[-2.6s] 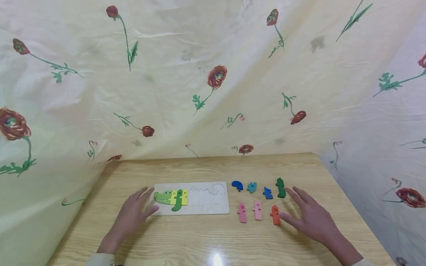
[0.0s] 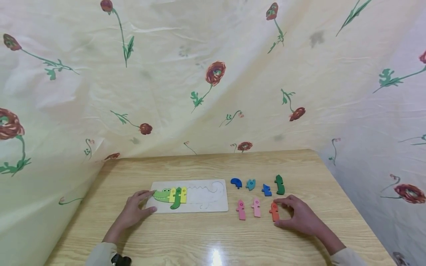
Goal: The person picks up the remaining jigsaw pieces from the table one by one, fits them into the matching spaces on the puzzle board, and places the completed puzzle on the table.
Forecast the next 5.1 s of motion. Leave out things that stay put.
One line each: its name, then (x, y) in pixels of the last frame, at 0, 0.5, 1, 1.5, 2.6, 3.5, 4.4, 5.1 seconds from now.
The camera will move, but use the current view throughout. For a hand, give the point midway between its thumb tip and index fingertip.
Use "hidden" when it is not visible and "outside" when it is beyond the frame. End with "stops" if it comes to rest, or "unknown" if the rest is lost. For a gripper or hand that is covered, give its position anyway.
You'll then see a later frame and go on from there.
orange puzzle piece: (275, 212) (275, 211) (272, 200) (259, 188) (221, 177) (201, 184) (191, 191) (189, 193)
right hand: (280, 212) (281, 210) (277, 200) (264, 189) (226, 178) (206, 184) (197, 191) (195, 194)

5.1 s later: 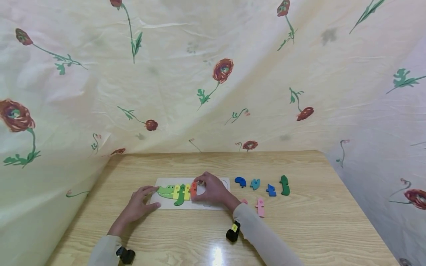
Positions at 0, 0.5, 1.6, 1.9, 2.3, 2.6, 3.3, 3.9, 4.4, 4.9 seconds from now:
right hand: (199, 192) (199, 192) (201, 189) (207, 184) (225, 181) (237, 180) (263, 191) (268, 203) (268, 206) (267, 208)

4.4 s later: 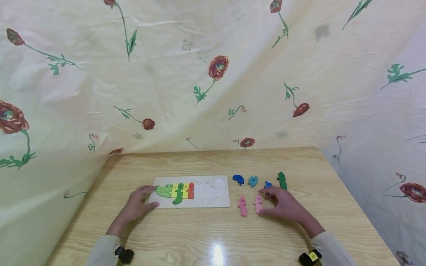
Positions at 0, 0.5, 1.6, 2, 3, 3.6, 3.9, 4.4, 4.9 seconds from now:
light pink puzzle piece: (258, 204) (258, 204) (260, 203) (259, 199) (236, 182) (220, 179) (214, 181) (207, 184) (202, 187)
right hand: (265, 203) (265, 204) (265, 204) (264, 200) (242, 182) (226, 180) (220, 181) (212, 184) (207, 188)

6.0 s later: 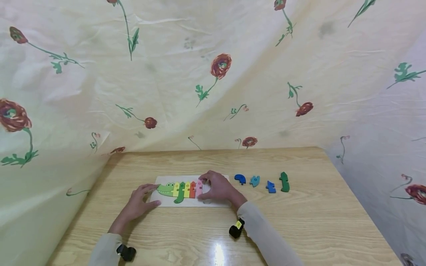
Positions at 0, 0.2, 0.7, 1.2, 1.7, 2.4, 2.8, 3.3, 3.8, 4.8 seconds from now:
right hand: (205, 189) (204, 190) (204, 190) (204, 190) (210, 183) (230, 184) (245, 190) (254, 201) (252, 206) (251, 208)

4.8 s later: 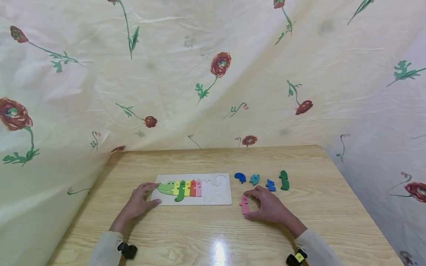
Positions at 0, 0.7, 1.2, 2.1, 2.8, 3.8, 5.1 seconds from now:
darker pink puzzle piece: (245, 205) (244, 201) (242, 195) (226, 187) (213, 183) (205, 186) (203, 187)
right hand: (251, 206) (250, 203) (247, 196) (231, 188) (218, 184) (210, 186) (210, 188)

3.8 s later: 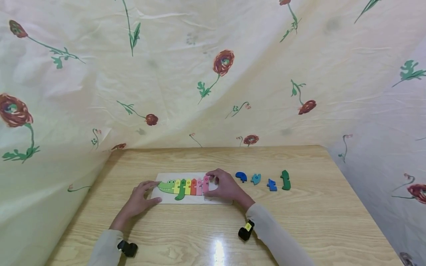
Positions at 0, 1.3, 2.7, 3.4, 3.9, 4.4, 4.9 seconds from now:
right hand: (211, 185) (210, 187) (233, 173) (269, 162) (289, 165) (295, 171) (294, 177)

